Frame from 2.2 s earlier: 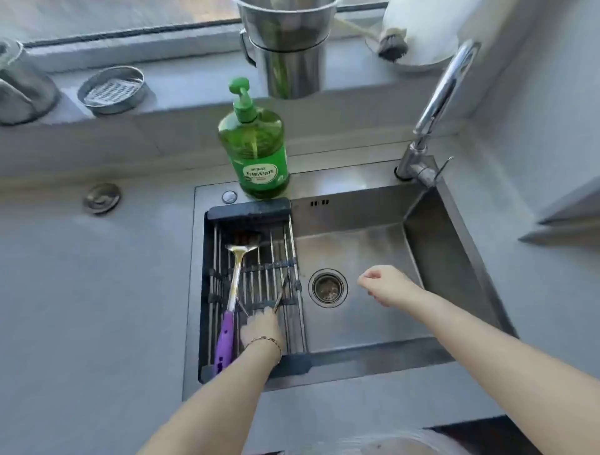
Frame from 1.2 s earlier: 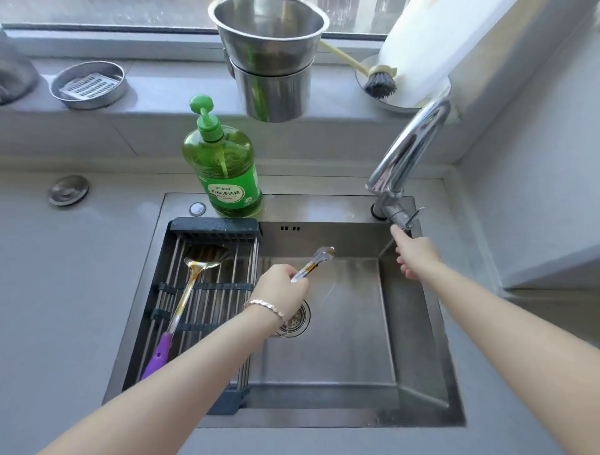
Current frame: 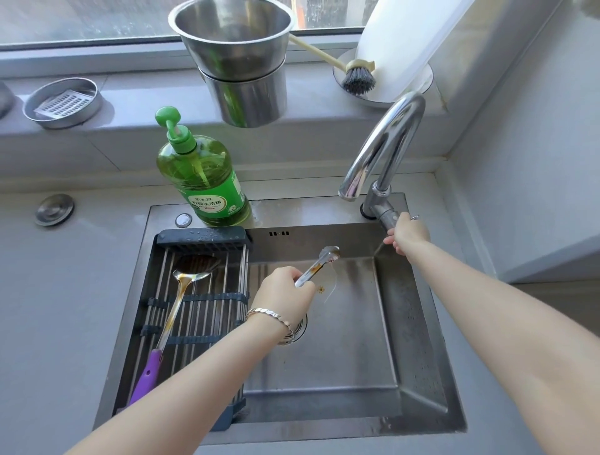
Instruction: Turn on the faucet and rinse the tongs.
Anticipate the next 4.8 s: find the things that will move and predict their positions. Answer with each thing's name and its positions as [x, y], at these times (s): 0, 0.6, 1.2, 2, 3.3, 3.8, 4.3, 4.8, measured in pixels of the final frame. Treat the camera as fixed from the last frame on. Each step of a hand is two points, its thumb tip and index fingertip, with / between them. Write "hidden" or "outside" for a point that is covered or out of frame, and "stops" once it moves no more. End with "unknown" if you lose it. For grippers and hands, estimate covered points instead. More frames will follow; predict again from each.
metal tongs: [312, 270] [301, 282] [281, 279] [293, 270] [271, 321] [287, 307] [295, 280] [295, 287]
left hand: [303, 281]/[305, 290] [296, 282]/[290, 304] [280, 285]/[277, 301] [286, 282]/[284, 292] [256, 316]/[271, 334] [274, 317]/[287, 335] [285, 302]/[293, 308] [282, 289]/[294, 296]
right hand: [403, 220]/[388, 232] [315, 247]/[313, 252] [293, 249]/[292, 250] [276, 269]/[283, 268] [326, 263]/[309, 271] [306, 249]/[302, 255] [269, 294]/[278, 284] [287, 260]/[291, 272]

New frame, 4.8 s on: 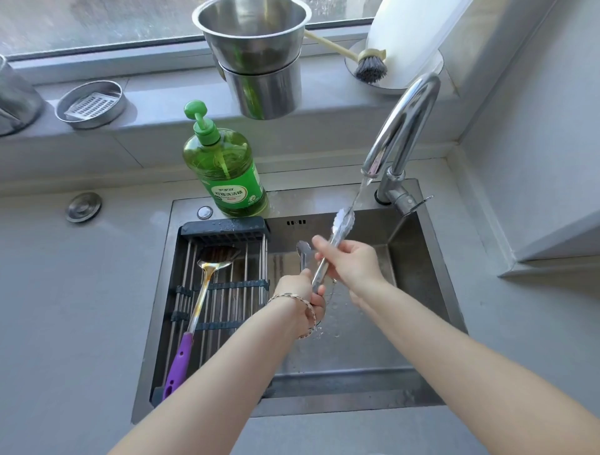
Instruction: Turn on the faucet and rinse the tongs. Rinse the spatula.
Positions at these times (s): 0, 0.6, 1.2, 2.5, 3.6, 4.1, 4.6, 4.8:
metal tongs: [321, 265] [314, 259] [324, 255] [353, 303] [336, 332] stops
metal spatula with purple handle: [195, 319] [195, 319] [195, 319] [195, 319] [194, 312] [212, 318] [244, 316] [243, 315]
left hand: [307, 270]/[318, 275] [295, 286]/[300, 279] [326, 270]/[329, 272] [298, 309]/[301, 312] [196, 329]/[191, 319] [227, 312]/[218, 319] [264, 309]/[249, 317] [264, 304]/[251, 309]
right hand: [312, 240]/[316, 252] [351, 234]/[329, 239] [356, 219]/[349, 212] [353, 307]/[353, 309] [317, 305]/[318, 306] [312, 279]/[305, 266] [313, 272]/[321, 244] [298, 284]/[305, 249]

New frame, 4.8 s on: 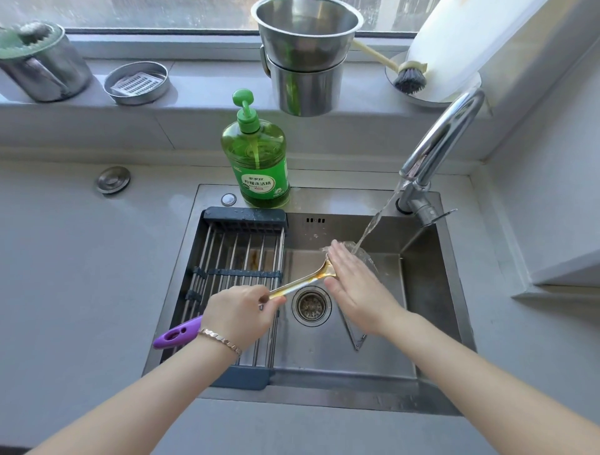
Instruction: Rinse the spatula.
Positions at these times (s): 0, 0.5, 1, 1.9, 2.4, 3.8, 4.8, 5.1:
metal spatula with purple handle: [266, 297] [267, 294] [297, 287] [324, 273] [326, 267] [304, 294] [298, 308] [304, 300]
left hand: [285, 291]/[270, 295] [286, 286]/[270, 291] [311, 281]/[295, 289] [327, 279]/[318, 272] [303, 277]/[293, 279] [290, 302]/[283, 325] [286, 314]/[272, 343] [296, 304]/[279, 331]
right hand: [322, 275]/[328, 244] [334, 245]/[345, 240] [351, 245]/[350, 248] [342, 259]/[344, 246] [322, 262]/[330, 252] [363, 277]/[358, 270] [327, 305]/[335, 253] [341, 283]/[354, 244]

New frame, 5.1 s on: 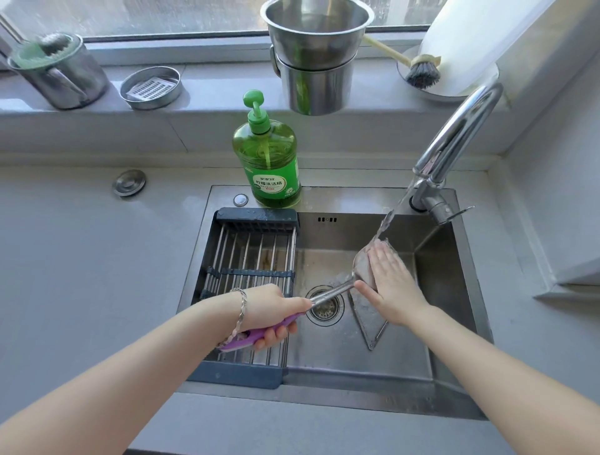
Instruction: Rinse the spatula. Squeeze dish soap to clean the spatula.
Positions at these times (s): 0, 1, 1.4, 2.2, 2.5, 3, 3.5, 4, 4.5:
metal spatula with purple handle: [316, 300] [378, 242] [376, 244] [338, 272] [333, 290] [310, 290] [220, 174] [222, 138] [228, 154]
left hand: [308, 304]/[292, 331] [385, 238]/[390, 239] [378, 242]/[380, 243] [307, 276]/[325, 263] [294, 303]/[310, 286] [293, 311]/[299, 289] [236, 155]/[234, 168] [256, 82]/[245, 107] [258, 97]/[248, 121]
right hand: [354, 282]/[366, 243] [392, 287]/[385, 291] [412, 281]/[404, 283] [420, 246]/[416, 248] [349, 276]/[345, 291] [324, 270]/[321, 278] [290, 183]/[283, 192] [251, 98]/[244, 118] [251, 109]/[246, 121]

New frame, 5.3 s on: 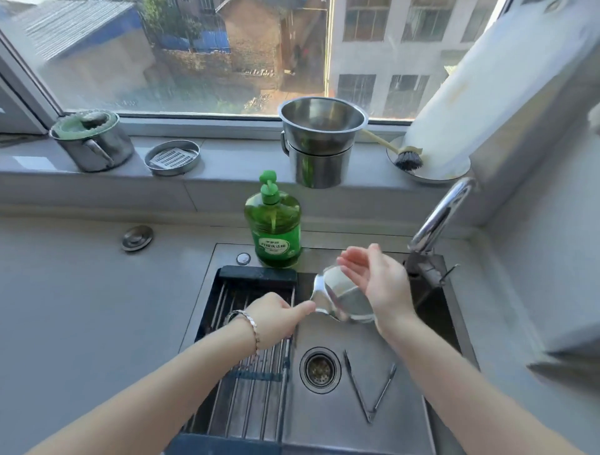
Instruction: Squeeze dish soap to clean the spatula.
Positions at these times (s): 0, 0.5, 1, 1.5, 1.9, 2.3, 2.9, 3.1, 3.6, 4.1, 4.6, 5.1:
metal spatula with purple handle: [277, 324] [313, 365] [306, 379] [296, 378] [302, 369] [311, 366] [303, 382] [298, 389] [294, 383] [300, 392] [299, 391] [326, 375]
left hand: [314, 301]/[286, 330] [356, 337]/[325, 362] [354, 346]/[324, 376] [356, 337]/[322, 369] [346, 330]/[316, 366] [349, 329]/[322, 365] [352, 341]/[323, 380] [360, 346]/[325, 386] [360, 374]/[311, 391] [365, 389]/[313, 402] [355, 371]/[309, 393] [359, 337]/[337, 376]
right hand: [368, 245]/[344, 256] [360, 370]/[355, 299] [346, 381]/[340, 304] [379, 349]/[367, 281] [344, 387]/[346, 314] [360, 363]/[369, 303] [349, 379]/[333, 299] [365, 348]/[341, 304] [389, 358]/[380, 359] [370, 383]/[387, 382] [373, 329]/[372, 339] [375, 320]/[374, 322]

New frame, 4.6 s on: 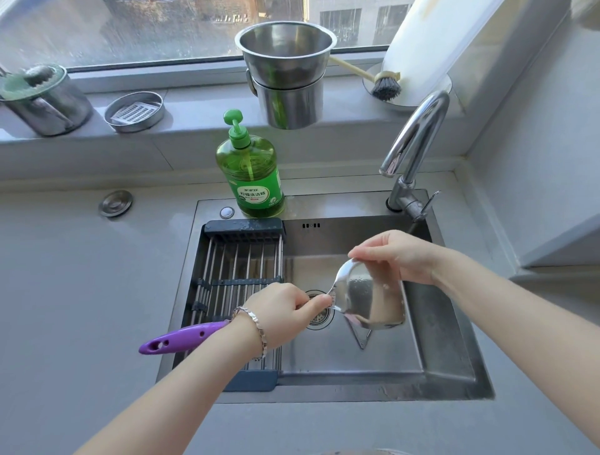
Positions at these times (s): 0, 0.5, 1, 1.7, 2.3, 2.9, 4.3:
metal spatula with purple handle: [279, 316] [304, 300] [324, 294] [319, 291] [296, 281] [265, 260] [269, 254]
left hand: [331, 293]/[288, 316] [335, 263]/[313, 299] [324, 315]/[306, 327] [311, 309]/[298, 326] [284, 301]/[275, 315] [260, 277]/[258, 287] [270, 274]/[257, 278]
right hand: [348, 255]/[347, 264] [350, 248]/[349, 248] [384, 224]/[380, 231] [390, 223]/[389, 230] [389, 217]/[378, 225] [255, 131]/[257, 161] [265, 201]/[253, 212]

